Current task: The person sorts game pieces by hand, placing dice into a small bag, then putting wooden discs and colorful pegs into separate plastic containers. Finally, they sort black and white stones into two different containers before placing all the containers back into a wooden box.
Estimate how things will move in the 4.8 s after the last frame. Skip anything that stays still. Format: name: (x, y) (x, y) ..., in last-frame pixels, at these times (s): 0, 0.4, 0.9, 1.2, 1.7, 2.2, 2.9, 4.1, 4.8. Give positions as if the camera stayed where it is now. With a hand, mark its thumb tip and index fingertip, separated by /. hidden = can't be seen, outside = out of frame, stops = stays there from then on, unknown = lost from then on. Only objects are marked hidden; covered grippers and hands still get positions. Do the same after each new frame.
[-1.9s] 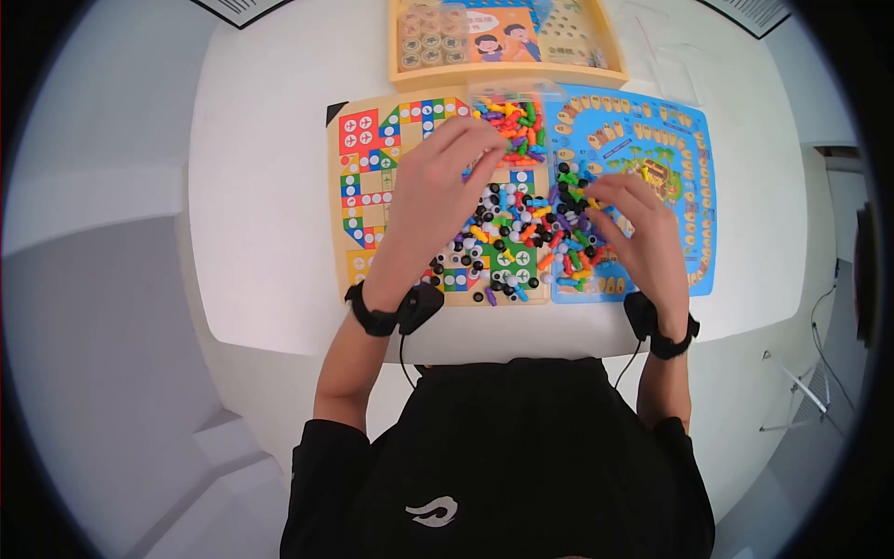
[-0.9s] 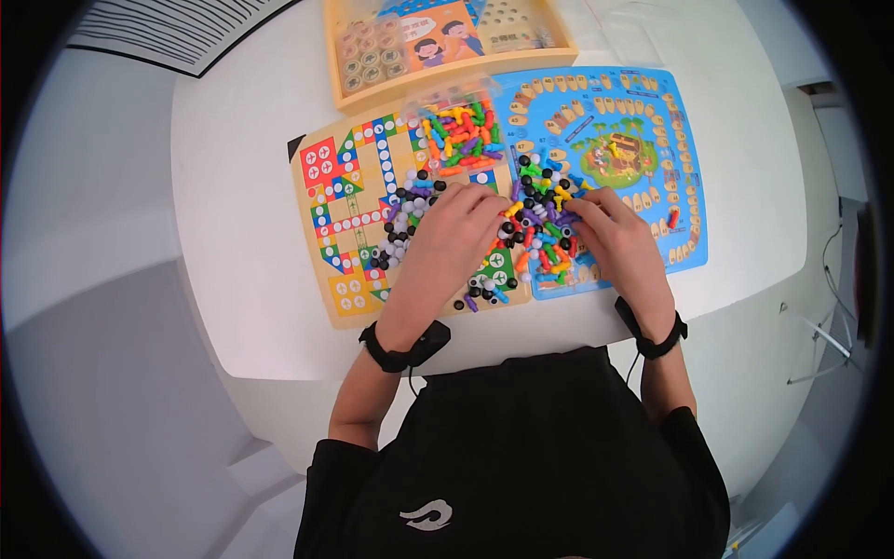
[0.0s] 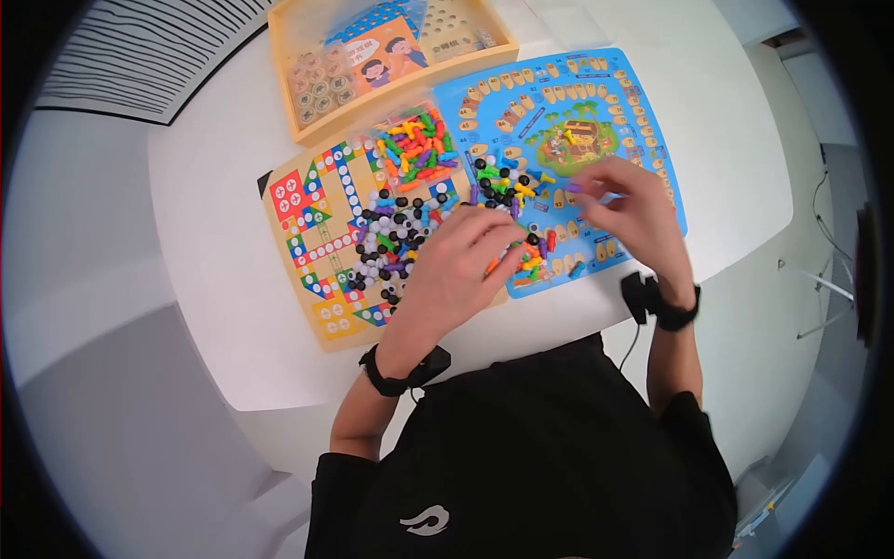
red peg: (638, 195) (638, 195) (655, 218) (445, 173) hidden hidden hidden hidden hidden
orange-red pegs: hidden hidden hidden hidden hidden hidden (506, 256) (470, 191) hidden
left hand: (520, 252)/(518, 235) (566, 315)/(589, 301) (546, 306)/(566, 294) (534, 303)/(550, 290) (462, 276)/(476, 267) (466, 314)/(468, 295) (479, 303)/(480, 283) (402, 266)/(395, 250) (462, 266)/(462, 245)
right hand: (583, 196)/(575, 178) (656, 193)/(666, 168) (651, 216)/(650, 208) (472, 178)/(464, 163) (599, 229)/(597, 209) (520, 280)/(511, 250) (520, 265)/(506, 244) (472, 206)/(468, 189) (529, 235)/(522, 210)

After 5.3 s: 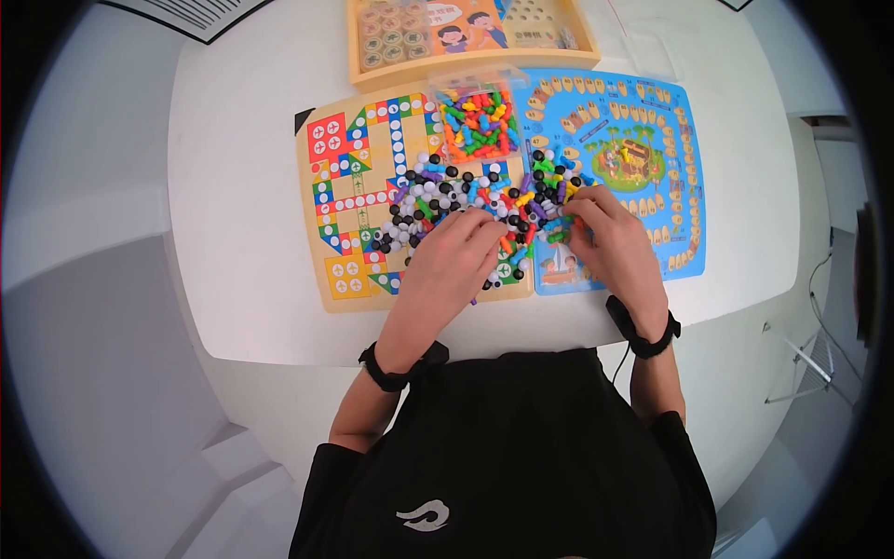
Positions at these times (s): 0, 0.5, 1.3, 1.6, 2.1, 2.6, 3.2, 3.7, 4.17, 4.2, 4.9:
purple peg: hidden (644, 262) (667, 263) (624, 256) (502, 173) (384, 114) (384, 114) (387, 125) hidden hidden hidden
green peg: hidden hidden hidden hidden hidden (410, 85) (410, 85) (410, 85) (415, 89) (416, 89) (458, 111)
red peg: hidden (647, 305) (647, 305) (647, 305) (647, 305) (647, 305) (647, 305) (541, 124) hidden hidden hidden
left hand: (497, 243)/(501, 231) (472, 180)/(478, 165) (569, 319)/(590, 303) (534, 322)/(557, 315) (448, 139)/(448, 121) (501, 263)/(504, 241) (383, 122)/(376, 91) (402, 124)/(402, 111) (418, 93)/(416, 80) (417, 94)/(415, 81) (463, 127)/(458, 108)
right hand: (579, 228)/(571, 211) (686, 198)/(692, 175) (661, 269)/(664, 255) (625, 259)/(623, 246) (619, 184)/(622, 161) (594, 215)/(597, 187) (627, 137)/(623, 112) (554, 138)/(550, 116) (604, 193)/(604, 171) (607, 198)/(608, 177) (587, 221)/(587, 203)

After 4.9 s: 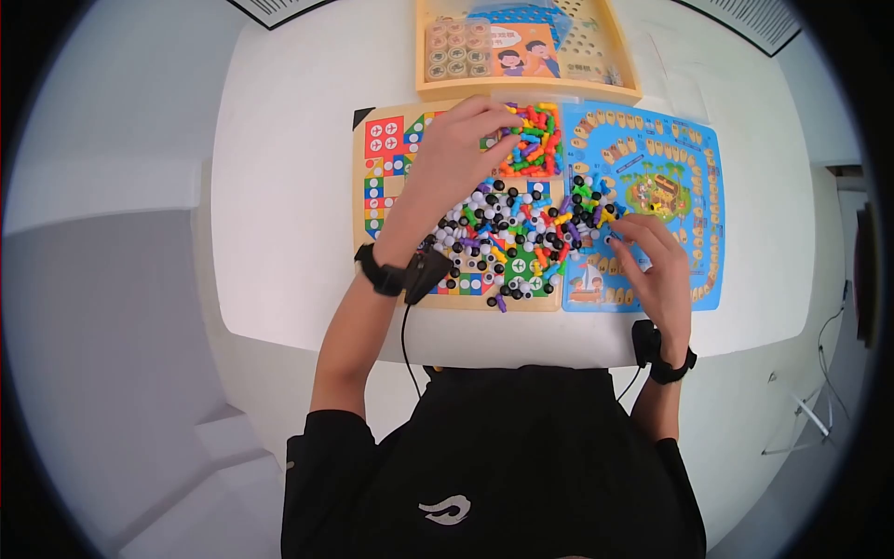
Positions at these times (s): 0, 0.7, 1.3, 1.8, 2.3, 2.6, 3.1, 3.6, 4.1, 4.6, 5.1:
purple pegs: hidden hidden (487, 183) (485, 189) (488, 186) (483, 187) (491, 176) (493, 189) (499, 190) (526, 145) hidden
left hand: (517, 145)/(514, 127) (449, 212)/(447, 193) (480, 188)/(484, 173) (493, 194)/(493, 180) (495, 190)/(496, 175) (489, 192)/(490, 176) (493, 181)/(498, 161) (499, 192)/(501, 179) (503, 194)/(508, 183) (537, 157)/(537, 127) (526, 181)/(522, 163)
right hand: (617, 245)/(618, 228) (547, 214)/(542, 205) (577, 192)/(576, 177) (645, 229)/(649, 215) (637, 217)/(639, 203) (605, 194)/(602, 175) (598, 181)/(598, 162) (645, 212)/(644, 192) (633, 222)/(633, 201) (615, 227)/(616, 208) (599, 226)/(600, 204)

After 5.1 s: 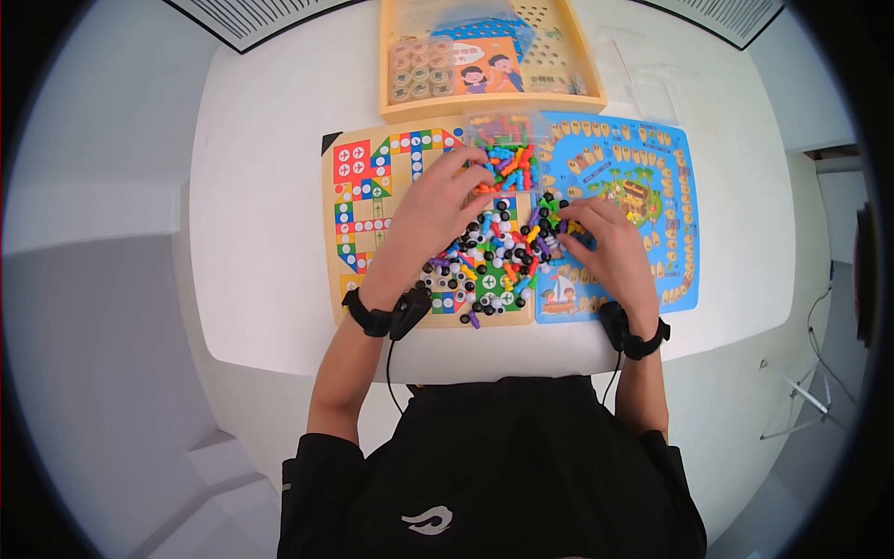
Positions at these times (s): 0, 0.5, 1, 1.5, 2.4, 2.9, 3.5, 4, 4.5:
blue pegs: hidden hidden hidden (488, 229) (495, 206) (498, 183) hidden hidden hidden
left hand: (491, 198)/(486, 180) (464, 246)/(463, 226) (457, 248)/(455, 234) (488, 237)/(489, 223) (489, 220)/(488, 194) (448, 248)/(448, 231) (429, 289)/(432, 270) (463, 286)/(469, 266) (429, 260)/(427, 246)
right hand: (567, 237)/(566, 216) (563, 227)/(558, 205) (566, 232)/(562, 216) (577, 247)/(579, 231) (521, 225)/(517, 202) (511, 196)/(508, 169) (539, 298)/(533, 281) (518, 296)/(516, 278) (504, 277)/(501, 258)

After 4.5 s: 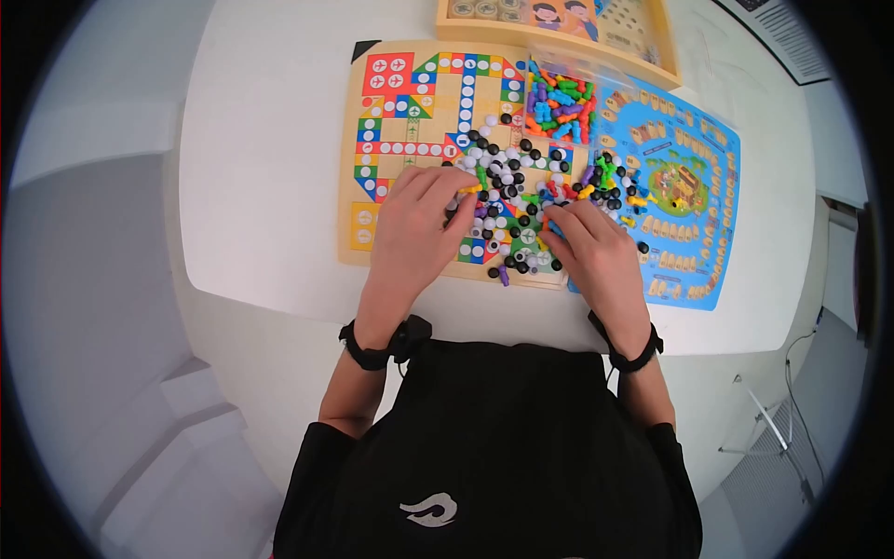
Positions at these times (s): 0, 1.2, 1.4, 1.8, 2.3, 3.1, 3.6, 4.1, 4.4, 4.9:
yellow peg: (471, 189) (489, 179) (494, 183) (535, 130) hidden hidden hidden hidden hidden hidden
yellow pegs: hidden hidden (637, 201) (637, 201) (634, 198) (581, 111) hidden hidden hidden hidden
purple peg: hidden hidden hidden hidden hidden hidden hidden (597, 211) (615, 168) hidden
left hand: (469, 199)/(471, 183) (487, 185)/(493, 171) (492, 190)/(499, 174) (538, 140)/(544, 121) (491, 161)/(489, 138) (457, 221)/(465, 202) (498, 244)/(507, 227) (512, 277)/(515, 253) (509, 282)/(511, 252) (456, 233)/(465, 217)
right hand: (549, 235)/(552, 214) (626, 168)/(629, 144) (653, 205)/(658, 187) (652, 224)/(657, 207) (637, 206)/(644, 193) (603, 142)/(601, 118) (589, 170)/(585, 154) (601, 225)/(598, 202) (609, 185)/(613, 161) (593, 243)/(602, 229)

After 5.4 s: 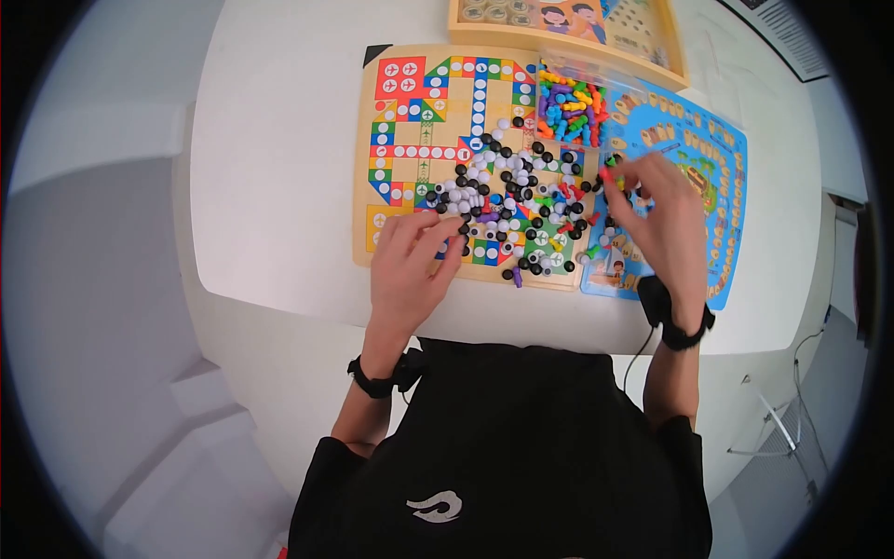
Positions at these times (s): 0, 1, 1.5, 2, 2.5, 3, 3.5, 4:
purple peg: (486, 218) (526, 181) hidden hidden hidden hidden hidden hidden
left hand: (454, 240)/(459, 221) (523, 190)/(524, 175) (499, 153)/(499, 126) (531, 274)/(534, 212) (456, 215)/(456, 187) (390, 214)/(387, 193) (496, 215)/(497, 162) (442, 215)/(439, 187)
right hand: (612, 188)/(619, 178) (684, 233)/(689, 221) (672, 236)/(680, 222) (617, 236)/(620, 214) (634, 218)/(637, 205) (627, 189)/(628, 173) (630, 247)/(635, 228) (614, 244)/(613, 226)

